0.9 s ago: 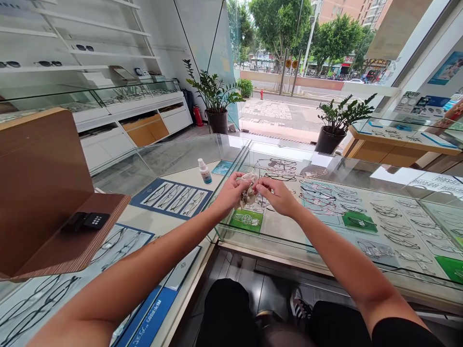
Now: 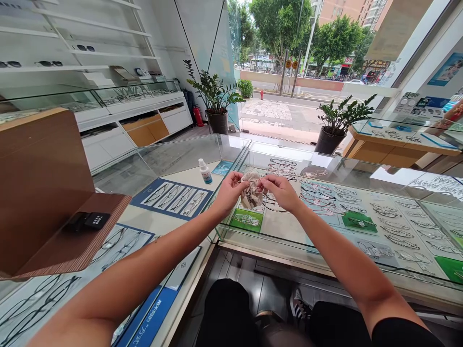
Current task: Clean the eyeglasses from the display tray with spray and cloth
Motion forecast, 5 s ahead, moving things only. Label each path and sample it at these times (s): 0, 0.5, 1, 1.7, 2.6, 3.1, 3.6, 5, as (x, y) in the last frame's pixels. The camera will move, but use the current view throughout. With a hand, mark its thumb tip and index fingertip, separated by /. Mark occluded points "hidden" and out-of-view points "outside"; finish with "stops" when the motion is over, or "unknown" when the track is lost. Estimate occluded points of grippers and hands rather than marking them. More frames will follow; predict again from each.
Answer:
beige cleaning cloth: (251, 191) (251, 185) (252, 179) (248, 187) (249, 184) (250, 182) (251, 184) (250, 189)
left hand: (251, 184)/(243, 180) (248, 177)/(238, 179) (250, 173)/(247, 179) (252, 174)/(246, 182) (256, 181)/(256, 180) (257, 181)/(256, 177) (253, 177)/(255, 180) (256, 188)/(256, 185)
right hand: (261, 180)/(258, 188) (261, 181)/(258, 186) (259, 183)/(258, 188) (259, 184)/(259, 189) (256, 190)/(259, 197) (256, 192)/(254, 196) (254, 196)/(253, 198) (253, 198)/(253, 201)

